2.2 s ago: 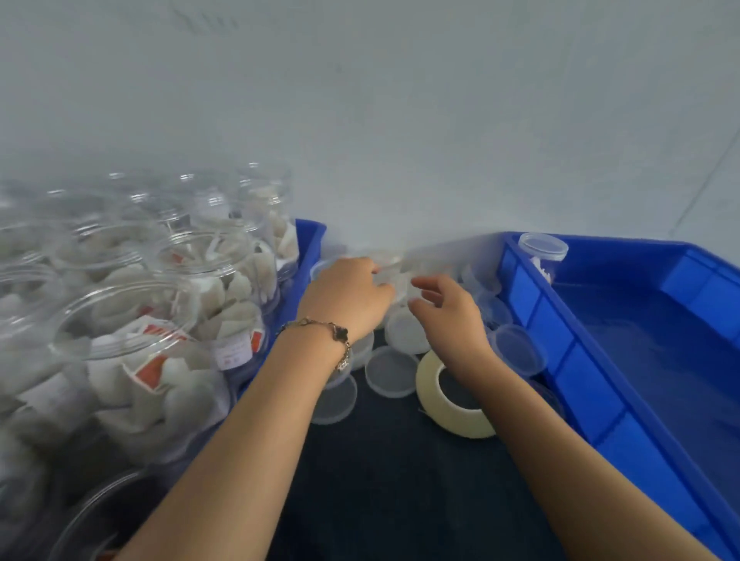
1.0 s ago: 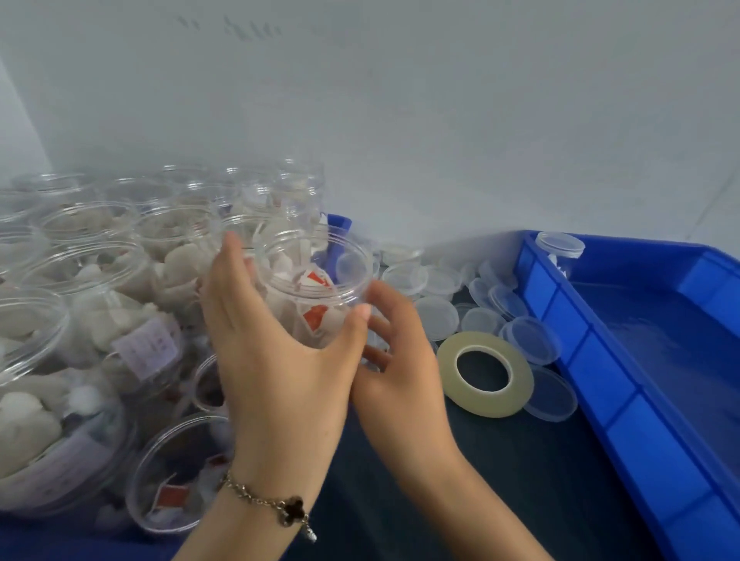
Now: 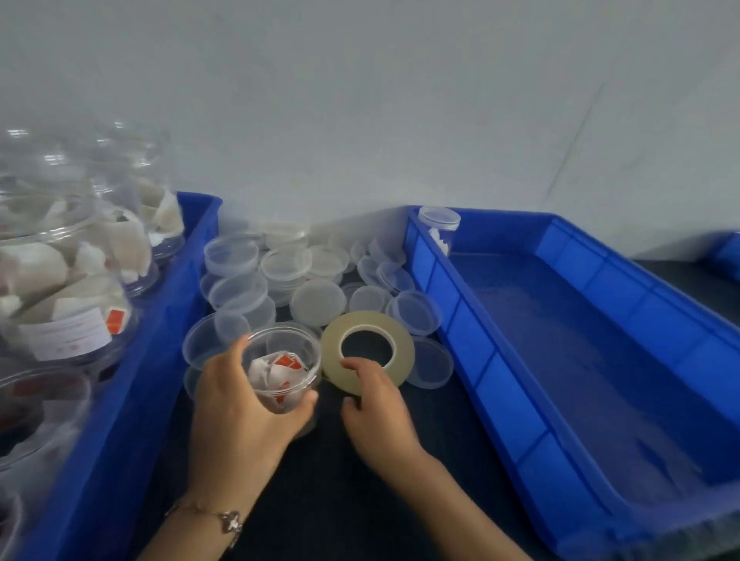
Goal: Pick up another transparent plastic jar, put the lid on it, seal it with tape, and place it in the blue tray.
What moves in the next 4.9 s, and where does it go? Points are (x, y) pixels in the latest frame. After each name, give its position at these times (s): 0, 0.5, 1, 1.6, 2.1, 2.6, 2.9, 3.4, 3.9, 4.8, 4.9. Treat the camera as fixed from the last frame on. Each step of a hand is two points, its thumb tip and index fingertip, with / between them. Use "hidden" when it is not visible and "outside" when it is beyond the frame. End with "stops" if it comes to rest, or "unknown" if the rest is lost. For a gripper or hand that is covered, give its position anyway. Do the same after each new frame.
clear plastic jar of tea bags: (282, 377) (302, 377) (308, 383) stops
roll of yellowish tape: (368, 352) (383, 348) (368, 331) (415, 365) (380, 367) (429, 337) (405, 343) (397, 348) (400, 378) (406, 405) (404, 403)
left hand: (320, 405)/(251, 333) (331, 402)/(265, 330) (362, 348)/(356, 319) (355, 408)/(344, 417) (315, 372)/(307, 381) (302, 370)/(290, 387) (283, 379)/(269, 398) (280, 393)/(268, 407) (293, 421)/(280, 437) (235, 374)/(236, 357) (237, 370)/(240, 363)
right hand: (348, 397)/(340, 353) (345, 380)/(336, 342) (353, 352)/(369, 322) (368, 362)/(369, 298) (358, 404)/(372, 324) (355, 384)/(370, 296) (342, 390)/(356, 314) (336, 411)/(349, 324) (348, 434)/(348, 354) (348, 477)/(354, 392) (350, 465)/(355, 380)

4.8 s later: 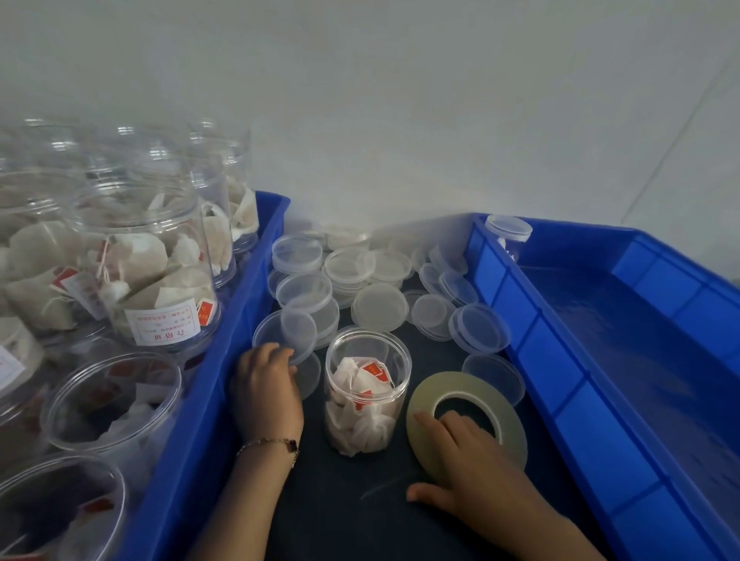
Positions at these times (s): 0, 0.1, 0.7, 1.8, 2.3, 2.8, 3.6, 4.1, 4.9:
clear plastic jar of tea bags: (365, 393) (365, 393) (365, 393) (350, 397) (363, 391) (352, 387) (341, 390) (363, 395) (363, 395)
roll of yellowish tape: (466, 426) (466, 424) (463, 432) (463, 432) (463, 432) (463, 432) (463, 432) (464, 428) (488, 385)
translucent plastic lid: (284, 335) (284, 335) (391, 279) (350, 343) (357, 359) (349, 354) (350, 359) (366, 360) (366, 360)
left hand: (286, 373)/(287, 356) (288, 370)/(291, 362) (409, 346)/(388, 300) (369, 424)/(339, 361) (395, 439)/(351, 363) (396, 434)/(352, 367) (366, 427)/(349, 375) (353, 402)/(307, 360) (383, 441)/(373, 439)
right hand: (399, 496)/(406, 404) (404, 484)/(409, 392) (344, 285)/(394, 214) (287, 353)/(359, 329) (328, 356)/(343, 324) (313, 367)/(319, 322) (313, 360)/(325, 325) (437, 498)/(433, 427) (445, 416)/(481, 413)

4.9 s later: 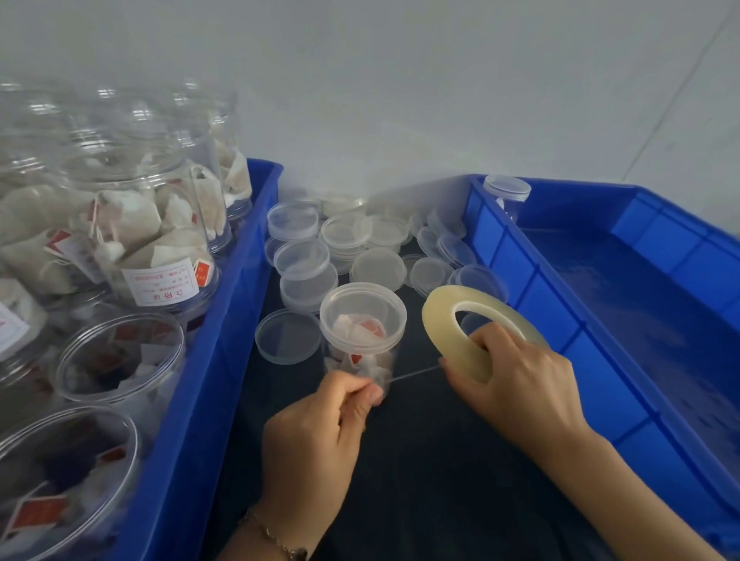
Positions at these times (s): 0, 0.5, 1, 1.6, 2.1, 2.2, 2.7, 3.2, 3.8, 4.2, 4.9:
clear plastic jar of tea bags: (361, 347) (361, 347) (361, 347) (361, 347) (364, 339) (363, 340) (349, 375) (357, 380) (367, 384) (359, 389) (362, 396)
roll of yellowish tape: (483, 333) (461, 322) (456, 319) (447, 314) (447, 311) (447, 310) (427, 318) (411, 320) (403, 316) (420, 331) (429, 321)
translucent plastic lid: (363, 313) (363, 313) (363, 313) (363, 313) (365, 313) (363, 313) (346, 312) (358, 313) (368, 320) (358, 322) (361, 323)
left hand: (381, 387)/(373, 388) (353, 361)/(340, 360) (353, 357)/(332, 361) (337, 342)/(318, 334) (408, 385)/(343, 301) (399, 374)/(346, 308) (354, 358)/(347, 324) (357, 362)/(372, 332) (346, 328)/(378, 319) (323, 313)/(381, 331) (319, 313)/(372, 318)
right hand: (443, 367)/(477, 363) (413, 345)/(450, 338) (417, 329)/(445, 334) (412, 328)/(437, 321) (425, 355)/(429, 318) (445, 347)/(429, 310) (469, 336)/(448, 326) (448, 366)/(431, 337) (413, 360)/(410, 320) (414, 357)/(403, 313) (410, 329)/(399, 306)

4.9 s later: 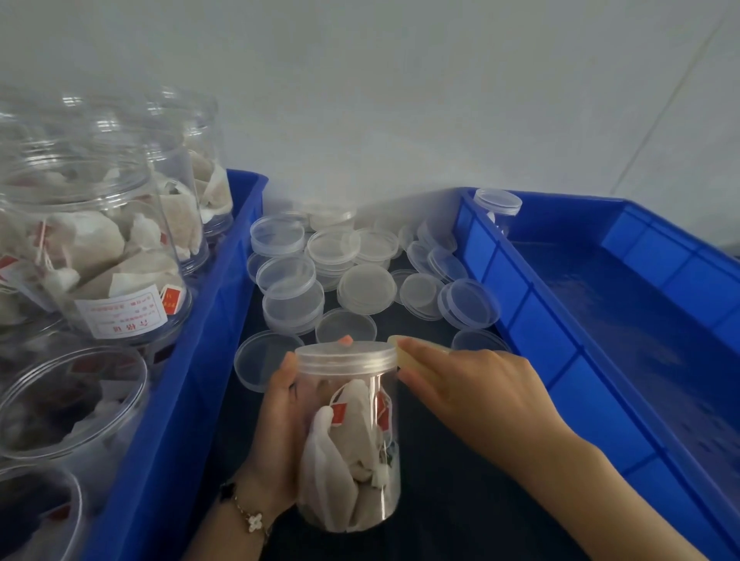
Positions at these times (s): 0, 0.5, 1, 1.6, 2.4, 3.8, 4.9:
clear plastic jar of tea bags: (348, 440) (348, 423) (335, 410) (340, 420) (374, 413) (357, 396) (359, 397)
roll of yellowish tape: (422, 353) (440, 351) (409, 375) (433, 339) (404, 320) (461, 346) (419, 294)
translucent plastic lid: (347, 356) (352, 350) (324, 340) (332, 341) (369, 340) (366, 347) (363, 346)
left hand: (302, 343)/(360, 344) (296, 349)/(316, 343) (330, 359)/(339, 356) (324, 373)/(357, 364) (351, 406)/(319, 317) (414, 368)/(368, 317) (408, 361)/(372, 312)
right hand: (401, 360)/(389, 332) (411, 367)/(412, 351) (392, 420)/(398, 353) (439, 362)/(420, 327) (420, 397)/(415, 335) (411, 373)/(389, 328) (385, 303)/(372, 273)

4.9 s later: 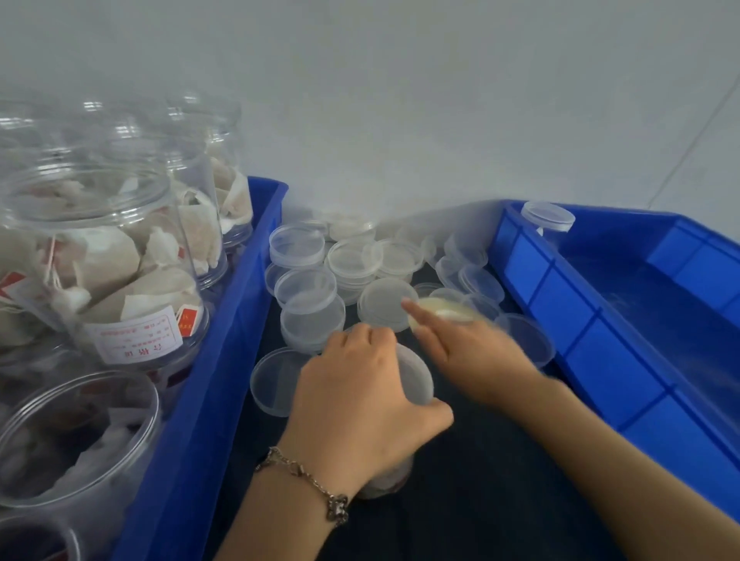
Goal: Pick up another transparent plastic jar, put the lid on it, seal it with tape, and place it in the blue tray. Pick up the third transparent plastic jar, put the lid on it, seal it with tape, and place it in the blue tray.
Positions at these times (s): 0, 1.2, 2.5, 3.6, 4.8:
clear plastic jar of tea bags: (391, 434) (365, 406) (590, 244) (527, 250) (517, 254)
roll of yellowish tape: (451, 313) (445, 393) stops
translucent plastic lid: (395, 376) (361, 373) (610, 210) (532, 228) (521, 232)
left hand: (445, 394)/(402, 335) (357, 319)/(304, 294) (568, 244)/(582, 187) (525, 250)/(509, 228) (390, 178)/(357, 154)
right hand: (415, 323)/(399, 289) (335, 477)/(378, 309) (574, 222)/(638, 202) (512, 248)/(548, 237) (404, 220)/(447, 167)

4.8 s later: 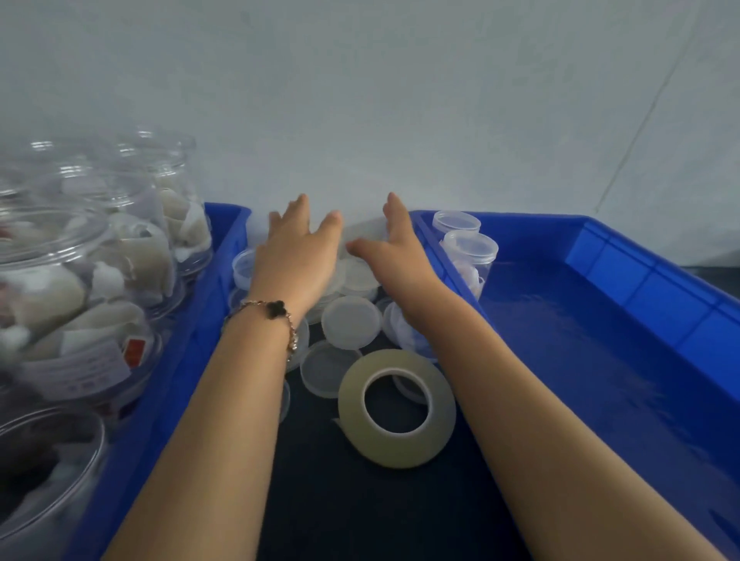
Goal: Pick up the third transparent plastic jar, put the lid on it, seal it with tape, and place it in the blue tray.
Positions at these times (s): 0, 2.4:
clear plastic jar of tea bags: (64, 318) (316, 434)
left hand: (331, 204)/(303, 182) (357, 467)/(280, 405)
right hand: (350, 242)/(390, 189) (323, 372)/(305, 356)

